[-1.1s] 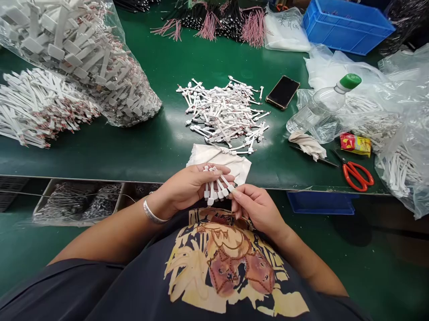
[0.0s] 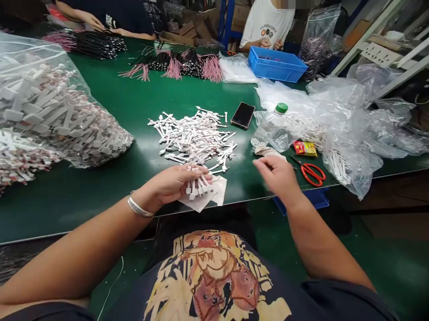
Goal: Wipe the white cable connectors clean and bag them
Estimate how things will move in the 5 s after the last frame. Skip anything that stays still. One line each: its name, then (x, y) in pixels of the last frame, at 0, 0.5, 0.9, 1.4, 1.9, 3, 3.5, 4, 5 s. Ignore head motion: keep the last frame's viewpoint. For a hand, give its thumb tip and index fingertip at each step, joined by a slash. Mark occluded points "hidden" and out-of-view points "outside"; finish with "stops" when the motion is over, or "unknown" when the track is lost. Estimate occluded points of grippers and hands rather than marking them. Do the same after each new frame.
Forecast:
bunch of white cable connectors: (197, 185) (186, 188) (202, 217) (196, 209) (191, 223) (183, 226) outside hidden hidden
crumpled white wiping cloth: (269, 152) (269, 152) (269, 152) (269, 152) (269, 152) (269, 152) (269, 152) (269, 152) (289, 152)
flat white tissue sheet: (206, 193) (203, 195) (197, 189) stops
left hand: (202, 173)/(208, 171) (193, 174)/(197, 170) (204, 217)/(214, 187) (195, 232)/(181, 182) (189, 207)/(192, 200) (173, 236)/(186, 214) outside (163, 172)/(179, 170) (197, 198)/(206, 196)
right hand: (255, 164)/(254, 167) (214, 184)/(219, 191) (208, 200)/(186, 217) (191, 224)/(183, 223) (187, 235)/(177, 234) (165, 238)/(178, 251) (181, 226)/(168, 225) (277, 172)/(274, 171) (305, 145)/(302, 145)

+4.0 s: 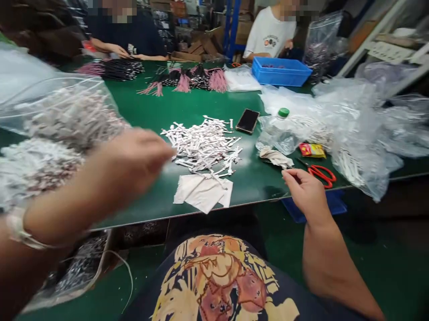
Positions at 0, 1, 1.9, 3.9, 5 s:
crumpled white wiping cloth: (276, 158) (295, 153) (253, 209) (304, 114) (213, 182)
single white cable connector: (168, 160) hidden hidden (199, 189) (203, 185)
left hand: (176, 173)/(190, 172) (206, 199)/(214, 197) (252, 199)/(245, 201) (203, 189)/(202, 189) (204, 188)/(205, 192)
right hand: (283, 173)/(281, 173) (311, 146)/(307, 146) (256, 218)/(256, 220) (292, 116)/(297, 112) (216, 187)/(212, 188)

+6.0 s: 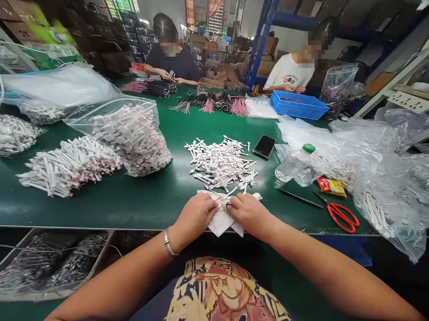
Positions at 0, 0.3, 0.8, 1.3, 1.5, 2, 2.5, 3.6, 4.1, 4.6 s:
crumpled white wiping cloth: (226, 204) (224, 204) (225, 203) (245, 209) (246, 206) (217, 205) (215, 202) (230, 217) (256, 207) (293, 194)
single white cable connector: (219, 204) (220, 204) (220, 203) (216, 201) (209, 202) (212, 206) (211, 204) (211, 199) (101, 103) hidden
left hand: (219, 207)/(214, 213) (219, 207)/(215, 213) (220, 208)/(214, 213) (215, 208)/(210, 214) (209, 204)/(206, 205) (211, 207)/(210, 213) (210, 206)/(209, 213) (205, 210)/(204, 209) (90, 108)/(85, 110) (211, 184)/(211, 183)
right hand: (230, 211)/(229, 211) (228, 210)/(228, 211) (229, 212)/(228, 212) (246, 218)/(240, 215) (252, 213)/(243, 209) (218, 214)/(216, 212) (217, 212)/(217, 211) (232, 223)/(226, 222) (253, 205)/(251, 200) (262, 197)/(262, 191)

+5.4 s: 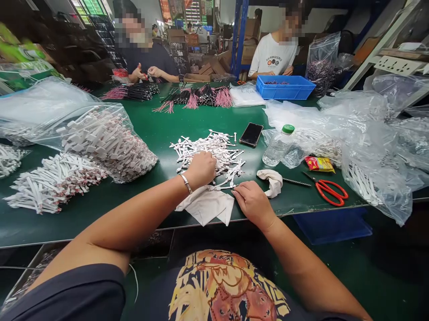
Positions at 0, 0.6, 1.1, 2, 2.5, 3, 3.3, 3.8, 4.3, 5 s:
bunch of white cable connectors: hidden (210, 160) (208, 143) (200, 173) (199, 173) (192, 163) (191, 167) (201, 179) (197, 194) (205, 240)
left hand: (213, 169)/(212, 167) (211, 163)/(211, 165) (213, 145)/(212, 150) (203, 154)/(204, 156) (198, 154)/(198, 154) (185, 149)/(186, 151) (187, 149)/(186, 154) (206, 177)/(211, 183) (209, 191)/(213, 184) (215, 237)/(225, 239)
right hand: (234, 191)/(233, 192) (234, 191)/(233, 193) (237, 165)/(233, 157) (200, 167)/(196, 176) (202, 175)/(204, 183) (216, 172)/(222, 176) (218, 151)/(218, 150) (220, 167)/(204, 168) (199, 195)/(190, 181) (194, 261)/(192, 272)

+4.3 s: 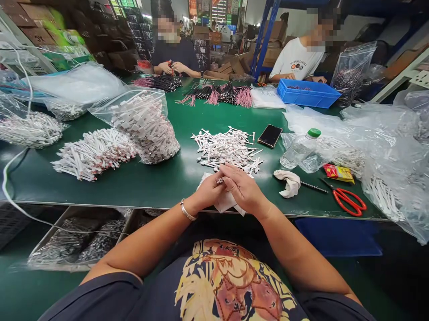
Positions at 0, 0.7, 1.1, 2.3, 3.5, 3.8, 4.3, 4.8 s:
bunch of white cable connectors: (222, 180) (227, 221) (222, 226) (224, 221) (222, 195) (216, 187) (214, 191) (217, 198)
left hand: (232, 180)/(236, 174) (240, 218)/(246, 223) (235, 219)/(244, 224) (225, 218)/(224, 230) (232, 182)/(232, 183) (219, 173)/(216, 172) (218, 180)/(217, 176) (220, 185)/(223, 179)
right hand: (225, 180)/(216, 167) (217, 237)/(212, 248) (216, 238)/(211, 251) (220, 231)/(211, 243) (217, 202)/(213, 217) (213, 207)/(211, 218) (212, 208)/(210, 223) (231, 195)/(230, 207)

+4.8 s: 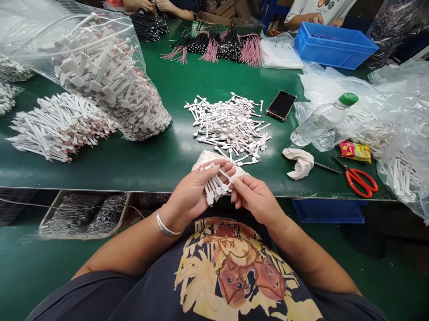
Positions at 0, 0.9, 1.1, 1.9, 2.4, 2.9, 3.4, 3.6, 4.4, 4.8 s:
left hand: (220, 168)/(224, 161) (222, 170)/(227, 163) (220, 171)/(227, 164) (220, 167)/(229, 160) (220, 168)/(229, 163) (222, 169)/(230, 163) (221, 169)/(230, 163) (222, 164)/(232, 160) (237, 243)/(266, 203) (232, 247)/(261, 202)
right hand: (233, 179)/(232, 192) (230, 191)/(232, 200) (231, 189)/(232, 200) (223, 201)/(224, 213) (226, 199)/(228, 210) (220, 203)/(221, 214) (220, 202)/(221, 220) (219, 207)/(218, 220) (228, 202)/(217, 195) (222, 198)/(214, 186)

